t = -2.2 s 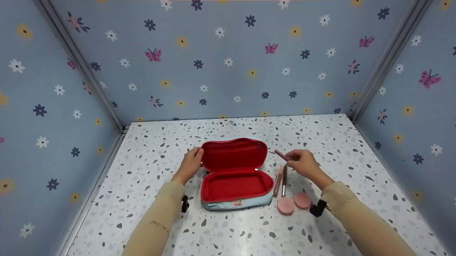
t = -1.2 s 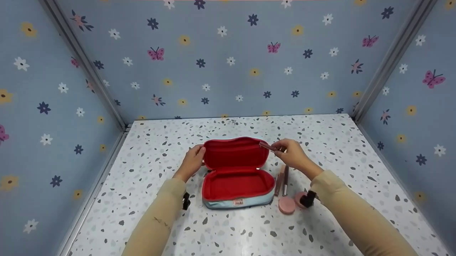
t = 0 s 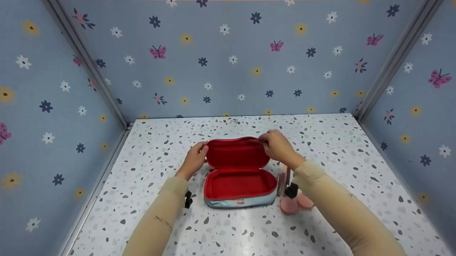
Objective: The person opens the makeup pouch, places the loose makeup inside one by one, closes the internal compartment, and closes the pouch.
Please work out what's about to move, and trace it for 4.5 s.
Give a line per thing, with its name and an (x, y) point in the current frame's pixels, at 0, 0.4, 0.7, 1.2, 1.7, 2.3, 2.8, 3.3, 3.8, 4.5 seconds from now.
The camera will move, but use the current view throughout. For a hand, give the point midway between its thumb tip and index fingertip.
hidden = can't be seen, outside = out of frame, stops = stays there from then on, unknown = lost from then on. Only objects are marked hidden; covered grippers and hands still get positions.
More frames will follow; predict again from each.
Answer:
slim brown makeup stick: (258, 142) (255, 143) (253, 143) (249, 145) (249, 146) (246, 149) (240, 153) (240, 154) (240, 156) (243, 158)
right hand: (255, 139) (253, 138) (249, 138) (244, 143) (245, 142) (241, 144) (239, 146) (239, 147) (240, 148) (261, 144)

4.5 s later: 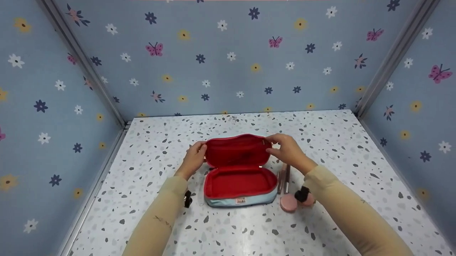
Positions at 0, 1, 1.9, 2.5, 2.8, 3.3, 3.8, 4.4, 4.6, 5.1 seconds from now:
dark lip gloss with silver cap: (287, 178) (287, 178) (288, 179) (291, 179) (292, 180) (295, 170) (290, 162) (283, 155) (280, 152) (274, 147)
right hand: (261, 142) (279, 161) (283, 173) (286, 174) (290, 175) (291, 167) (288, 160) (281, 154) (280, 152) (274, 147)

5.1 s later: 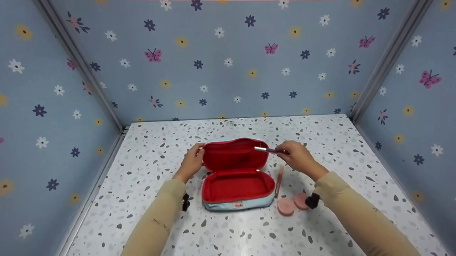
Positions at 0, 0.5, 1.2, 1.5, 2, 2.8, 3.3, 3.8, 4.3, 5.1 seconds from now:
dark lip gloss with silver cap: (271, 151) (261, 149) (250, 145) (246, 146) (243, 149) (232, 155) (231, 156) (231, 160) stops
right hand: (271, 150) (261, 147) (251, 142) (246, 141) (239, 144) (232, 149) (232, 151) (232, 151) (233, 151) (256, 149)

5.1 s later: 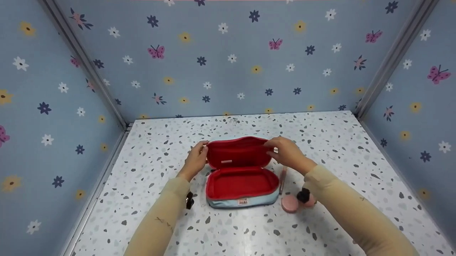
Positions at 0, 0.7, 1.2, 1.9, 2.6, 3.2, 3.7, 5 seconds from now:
pink lip gloss with peach cap: (283, 179) (283, 179) (283, 179) (284, 183) (287, 181) (288, 173) (284, 165) (265, 148)
right hand: (260, 146) (276, 160) (279, 170) (278, 176) (280, 176) (283, 168) (277, 163) (262, 145)

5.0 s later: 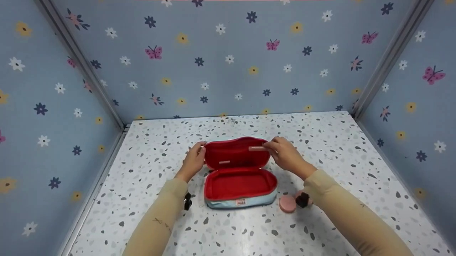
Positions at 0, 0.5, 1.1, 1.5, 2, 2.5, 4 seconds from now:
pink lip gloss with peach cap: (263, 149) (256, 144) (250, 147) (245, 149) (235, 154) (233, 156) (235, 158)
right hand: (259, 145) (253, 141) (245, 142) (240, 144) (234, 148) (233, 151) (237, 151)

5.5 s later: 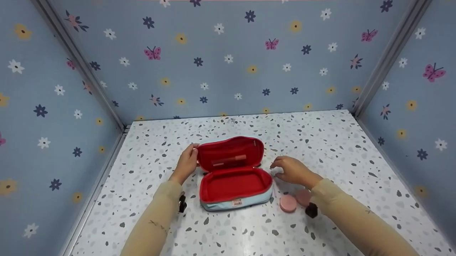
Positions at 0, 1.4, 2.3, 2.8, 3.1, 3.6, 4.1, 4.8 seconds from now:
thin pale pink makeup brush: (274, 187) (282, 181) (285, 175) (285, 159) (281, 154) (272, 147) (260, 145) (243, 146)
left hand: (194, 143) (195, 143) (201, 142) stops
right hand: (268, 168) (279, 176) (285, 173) (286, 159) (282, 154) (272, 147) (260, 143) (243, 142)

